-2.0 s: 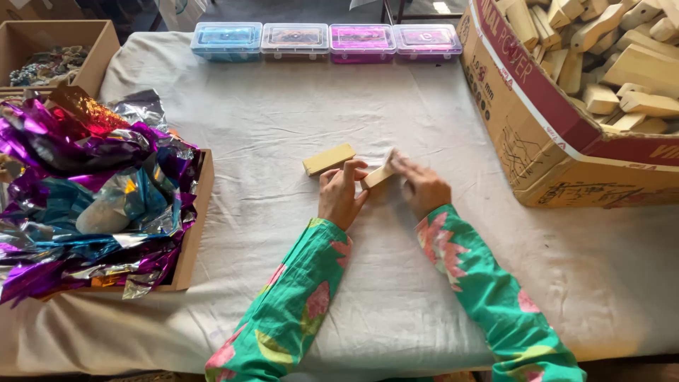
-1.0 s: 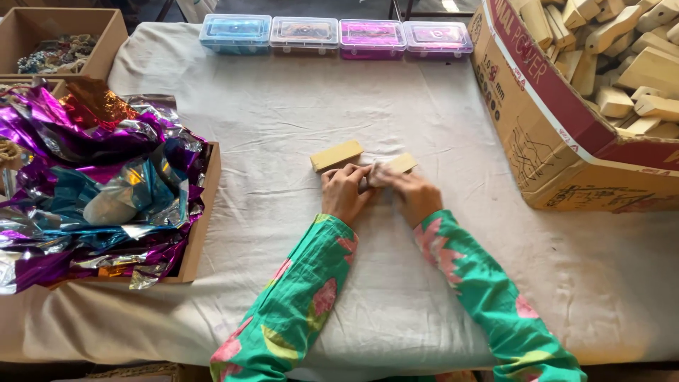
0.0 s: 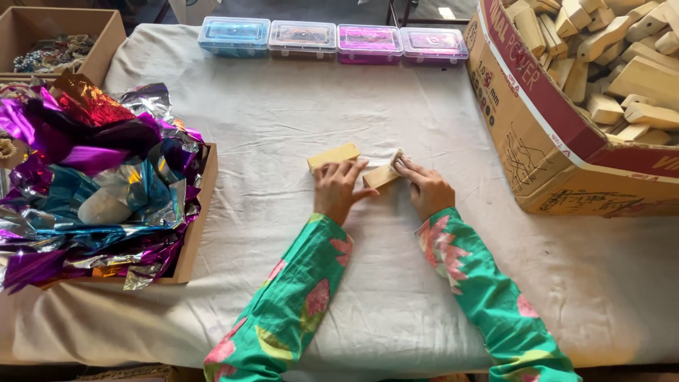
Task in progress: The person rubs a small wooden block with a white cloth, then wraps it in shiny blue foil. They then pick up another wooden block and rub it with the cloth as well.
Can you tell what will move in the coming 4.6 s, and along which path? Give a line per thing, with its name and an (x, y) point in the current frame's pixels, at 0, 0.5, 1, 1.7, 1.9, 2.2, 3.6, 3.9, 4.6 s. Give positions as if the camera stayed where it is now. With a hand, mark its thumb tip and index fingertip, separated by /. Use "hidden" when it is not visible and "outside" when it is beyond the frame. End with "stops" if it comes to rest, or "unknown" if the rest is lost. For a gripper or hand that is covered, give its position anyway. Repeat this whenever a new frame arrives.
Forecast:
small wooden block: (382, 176) (384, 165) (395, 176) (387, 179) (382, 185) (390, 183) (385, 184) (390, 182) (392, 164)
small wooden block: (333, 157) (343, 150) (381, 158) stops
small white cloth: (397, 159) (392, 179) (377, 176) (408, 163) (389, 172) (402, 158) (400, 166) (408, 165) (380, 168)
left hand: (377, 190)/(364, 160) (343, 164)/(330, 145) (384, 194)/(369, 160) (374, 196)/(372, 162) (379, 182)/(373, 170) (387, 190)/(376, 183) (382, 195)/(366, 186) (383, 196)/(374, 176) (377, 180)/(372, 167)
right hand: (412, 183)/(396, 163) (407, 190)/(393, 177) (392, 198)/(375, 186) (418, 177)/(403, 165) (400, 186)/(385, 168) (412, 175)/(399, 157) (415, 186)/(402, 173) (419, 179)/(408, 168) (402, 184)/(386, 173)

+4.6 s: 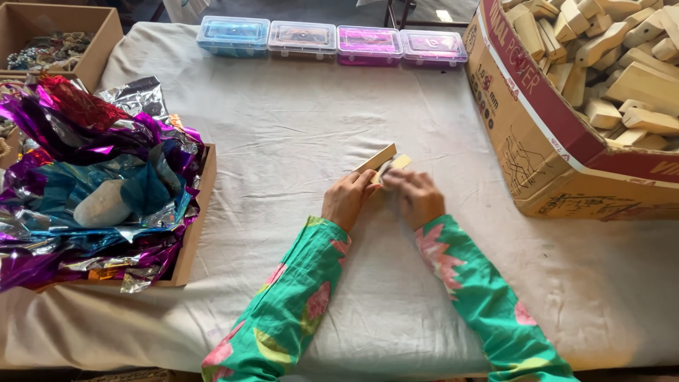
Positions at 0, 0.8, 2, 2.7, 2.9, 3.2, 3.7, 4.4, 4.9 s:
small wooden block: (393, 169) (383, 178) (396, 180) (431, 153) (391, 178) (392, 183) (394, 178) (396, 190) (391, 183)
small wooden block: (377, 159) (377, 159) (377, 159) (393, 189) (390, 189) (392, 194) (397, 193) (396, 198) (390, 189)
small white cloth: (383, 173) (400, 165) (452, 177) (452, 177) (455, 174) (447, 175) (479, 187) stops
left hand: (377, 184)/(372, 172) (372, 192)/(373, 176) (378, 186)/(369, 165) (370, 199)/(372, 181) (381, 197)/(370, 159) (379, 195)/(378, 174) (388, 194)/(378, 178) (380, 200)/(380, 179) (372, 192)/(374, 171)
right hand: (402, 189)/(386, 178) (412, 183)/(398, 167) (414, 179)/(421, 176) (447, 163)/(448, 157) (405, 182)/(409, 169) (402, 190)/(403, 169) (447, 179)/(466, 158) (406, 206)/(407, 177) (409, 196)/(408, 169)

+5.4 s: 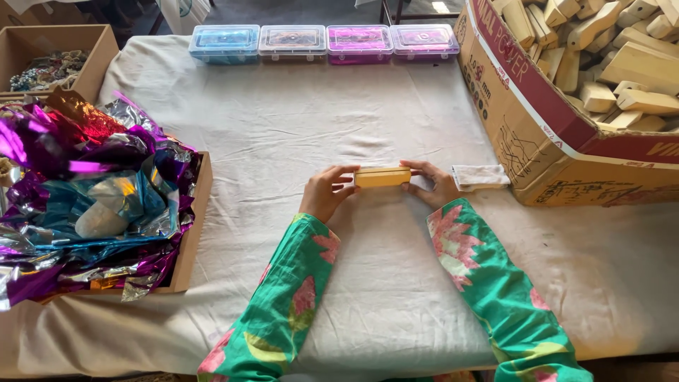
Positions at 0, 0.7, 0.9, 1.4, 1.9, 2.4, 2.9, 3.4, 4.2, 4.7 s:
small wooden block: (382, 176) (381, 172) (380, 172) (383, 170) (380, 170) (367, 172) (374, 174) stops
small wooden block: (382, 183) (380, 179) (380, 179) (383, 177) (380, 177) (366, 178) (373, 181) stops
shiny blue foil sheet with silver back: hidden hidden hidden hidden (134, 185) (126, 192) (102, 191) (127, 185) (166, 156) (145, 176)
smooth oval grey stone: (103, 218) (103, 218) (103, 218) hidden hidden hidden hidden (101, 196) (42, 159) outside
left hand: (357, 188)/(359, 166) (363, 189)/(347, 158) (352, 171)/(346, 156) (173, 150)/(155, 161) (132, 191)/(95, 157) (118, 201)/(108, 186) (130, 202)/(123, 196) (134, 219)/(111, 184) (95, 175)/(59, 144) (69, 180)/(19, 130)
right hand: (403, 187)/(402, 161) (400, 182)/(406, 155) (402, 174)/(406, 151) (407, 173)/(410, 152) (404, 175)/(407, 154) (370, 172)/(370, 165) (148, 183)/(137, 179) (150, 177)/(148, 176) (194, 99)/(195, 99) (124, 126)/(134, 117)

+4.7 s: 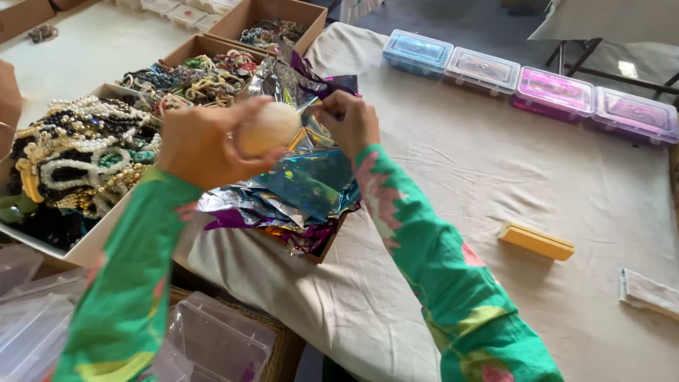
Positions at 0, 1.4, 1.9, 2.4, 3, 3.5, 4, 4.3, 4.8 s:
small wooden block: (536, 240) (536, 240) (536, 240) (536, 240) (516, 235) (524, 238) (574, 221) outside (500, 234)
small wooden block: (534, 247) (534, 247) (534, 247) (534, 247) (514, 241) (522, 245) (566, 225) (671, 190) (496, 241)
shiny blue foil sheet with silver back: (313, 159) (507, 205) (484, 193) (478, 182) (468, 173) (477, 195) (493, 223) (481, 212) (501, 198)
smooth oval grey stone: (266, 129) (284, 180) stops
left hand: (283, 151)/(266, 98) (535, 224)/(514, 220) (523, 254)/(519, 225) (494, 209)/(489, 203) (454, 174)/(449, 163) (492, 248)/(497, 240) (497, 259)/(490, 250) (491, 259)/(504, 242) (498, 270)/(493, 240)
right hand: (317, 111)/(327, 106) (581, 214)/(582, 210) (544, 226)/(545, 222) (529, 236)/(561, 214) (514, 247)/(528, 223) (521, 249)/(532, 228) (558, 233)/(587, 226) (655, 210)/outside (494, 250)/(514, 229)

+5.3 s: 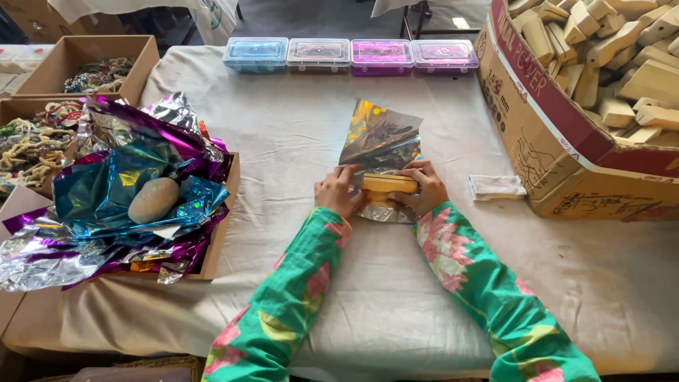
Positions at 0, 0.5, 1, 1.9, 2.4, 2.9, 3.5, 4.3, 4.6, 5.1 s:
left hand: (367, 192)/(350, 160) (374, 196)/(372, 174) (385, 207)/(368, 162) (380, 206)/(365, 168) (372, 196)/(371, 171) (377, 200)/(366, 160) (381, 201)/(379, 195) (377, 193)/(373, 186) (375, 187)/(373, 182) (357, 175)/(355, 176)
right hand: (391, 194)/(398, 173) (399, 200)/(401, 178) (403, 193)/(407, 171) (399, 198)/(408, 160) (402, 192)/(412, 170) (403, 193)/(406, 161) (408, 193)/(407, 164) (401, 196)/(404, 176) stops

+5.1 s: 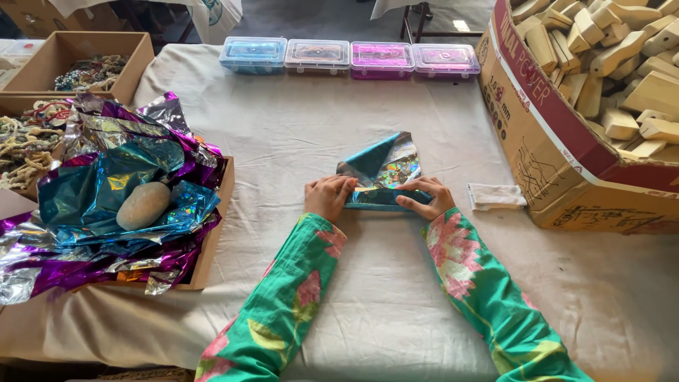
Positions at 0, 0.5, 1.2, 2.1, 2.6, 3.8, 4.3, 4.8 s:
left hand: (354, 182)/(352, 182) (384, 204)/(380, 194) (379, 208)/(380, 188) (378, 204)/(379, 185) (378, 210)/(376, 188) (374, 207)/(375, 181) (375, 205)/(373, 178) (376, 199)/(368, 178)
right hand: (399, 201)/(400, 188) (399, 201)/(400, 189) (380, 210)/(390, 185) (388, 204)/(389, 184) (390, 201)/(389, 186) (388, 192)/(386, 181) (386, 185)/(389, 167) (384, 203)/(381, 177)

